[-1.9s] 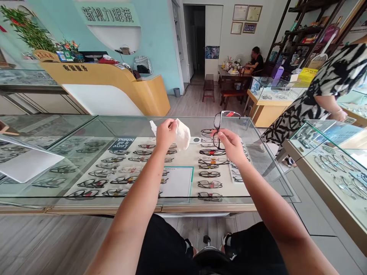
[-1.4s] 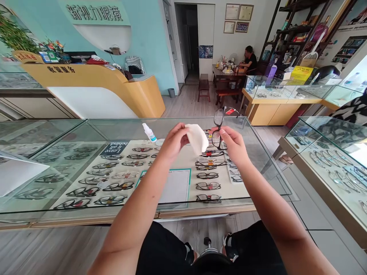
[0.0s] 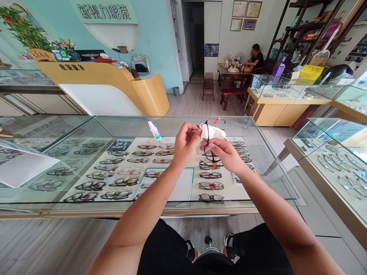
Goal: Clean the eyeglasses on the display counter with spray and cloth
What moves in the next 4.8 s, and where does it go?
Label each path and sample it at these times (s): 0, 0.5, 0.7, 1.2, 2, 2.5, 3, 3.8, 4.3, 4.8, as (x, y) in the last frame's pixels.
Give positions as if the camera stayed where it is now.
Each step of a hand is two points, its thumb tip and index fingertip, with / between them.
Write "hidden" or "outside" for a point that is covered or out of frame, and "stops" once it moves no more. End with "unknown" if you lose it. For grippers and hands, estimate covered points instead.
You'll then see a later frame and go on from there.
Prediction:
white cleaning cloth: (209, 134) (207, 134) (206, 134) (204, 136) (206, 139) (206, 140) (207, 139) (205, 142) stops
left hand: (204, 129)/(197, 132) (208, 133)/(198, 131) (209, 133)/(203, 125) (209, 133)/(204, 135) (210, 141)/(206, 138) (209, 135)/(202, 142) (203, 134)/(206, 139) (206, 131)/(202, 141) (208, 144)/(207, 139) (208, 133)/(204, 139)

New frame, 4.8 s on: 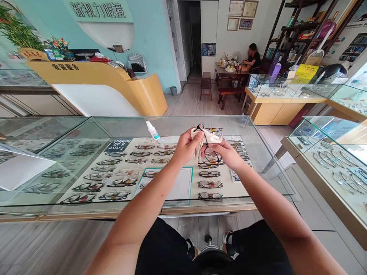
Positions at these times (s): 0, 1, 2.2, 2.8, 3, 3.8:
black-framed eyeglasses: (207, 144) (208, 143) (208, 141) (216, 129) (214, 133) (213, 135)
white cleaning cloth: (202, 140) (202, 141) (205, 135) (206, 147) (209, 150) (208, 150)
left hand: (206, 132)/(202, 138) (206, 133)/(200, 139) (195, 125)/(198, 133) (208, 134)/(212, 142) (212, 137)/(207, 149) (216, 145)/(214, 146)
right hand: (207, 144)/(205, 154) (208, 143)/(204, 153) (209, 141)/(202, 151) (220, 132)/(208, 136) (216, 135)/(204, 138) (214, 138)/(202, 143)

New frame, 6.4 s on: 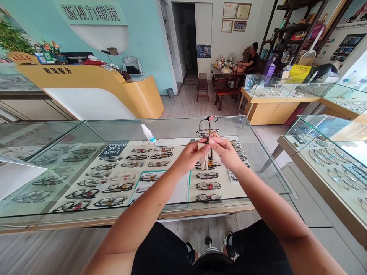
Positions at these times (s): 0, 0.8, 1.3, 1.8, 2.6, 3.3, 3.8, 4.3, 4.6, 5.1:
black-framed eyeglasses: (208, 137) (209, 135) (208, 137) (214, 133) (204, 145) (205, 144) (202, 147) (212, 135) stops
white cleaning cloth: (206, 153) (210, 152) (206, 154) (202, 153) (193, 144) (199, 140) (198, 143) (189, 140) (183, 141) (180, 143)
left hand: (212, 146)/(208, 152) (218, 153)/(213, 141) (209, 141)/(207, 145) (204, 138)/(206, 149) (194, 131)/(197, 142) (206, 142)/(202, 138) (196, 132)/(195, 144) (184, 123)/(184, 133) (182, 124)/(180, 133) (181, 139)/(175, 138)
right hand: (208, 141)/(207, 150) (210, 137)/(204, 143) (207, 138)/(198, 144) (215, 133)/(210, 140) (202, 145)/(200, 154) (203, 144)/(200, 154) (200, 149)/(197, 158) (215, 134)/(206, 142) stops

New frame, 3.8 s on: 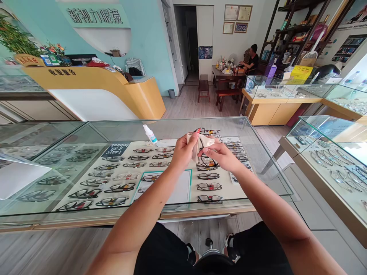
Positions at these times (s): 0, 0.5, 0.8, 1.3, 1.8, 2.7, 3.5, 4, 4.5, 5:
black-framed eyeglasses: (204, 147) (213, 136) (215, 134) (215, 136) (212, 139) (213, 139) (214, 139) (218, 133) (221, 130) (223, 131)
white cleaning cloth: (200, 144) (191, 140) (184, 141) (181, 143) (186, 144) (186, 144) (174, 148) (181, 139) (206, 150) (213, 145)
left hand: (198, 132)/(197, 144) (186, 123)/(186, 133) (183, 124)/(181, 133) (182, 139)/(177, 139) (201, 141)/(194, 121) (189, 138)/(191, 126) (176, 143)/(177, 144) (175, 125)/(172, 127) (208, 141)/(204, 144) (212, 144)/(214, 144)
right hand: (202, 149)/(199, 158) (217, 134)/(208, 142) (218, 131)/(210, 141) (218, 132)/(210, 142) (212, 136)/(210, 149) (213, 137)/(212, 149) (213, 136)/(212, 148) (220, 131)/(214, 138) (222, 130)/(215, 139) (220, 132)/(216, 141)

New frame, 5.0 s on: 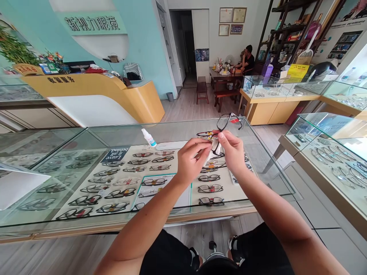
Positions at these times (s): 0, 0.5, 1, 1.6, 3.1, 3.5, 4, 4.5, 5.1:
black-framed eyeglasses: (221, 133) (224, 130) (222, 130) (214, 141) (195, 127) (203, 70) (205, 75) (212, 76) (214, 78)
white cleaning cloth: (211, 147) (206, 159) (168, 138) (182, 154) (185, 157) stops
left hand: (210, 146)/(213, 146) (212, 147)/(211, 148) (165, 123)/(163, 126) (186, 143)/(186, 145) (192, 133)/(176, 122) (195, 83)/(154, 48) (199, 89)/(161, 47) (200, 89)/(172, 58) (204, 91)/(179, 65)
right hand: (218, 134)/(215, 142) (222, 130)/(216, 136) (224, 127)/(217, 135) (215, 140)/(215, 150) (216, 139)/(218, 124) (228, 88)/(236, 58) (229, 90)/(238, 67) (234, 89)/(243, 64) (237, 89)/(242, 66)

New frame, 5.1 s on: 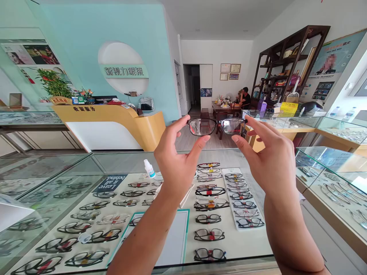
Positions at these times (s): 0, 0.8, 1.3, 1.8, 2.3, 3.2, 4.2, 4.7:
left hand: (209, 136)/(190, 118) (210, 137)/(192, 120) (208, 135)/(190, 118) (207, 136)/(189, 116) (208, 136)/(189, 118) (210, 137)/(191, 119) (202, 133)/(184, 114) (205, 135)/(183, 116)
right hand: (237, 135)/(241, 117) (236, 134)/(240, 118) (234, 135)/(239, 120) (234, 134)/(240, 119) (233, 134)/(238, 118) (233, 136)/(234, 121) (232, 134)/(236, 117) (233, 135)/(233, 119)

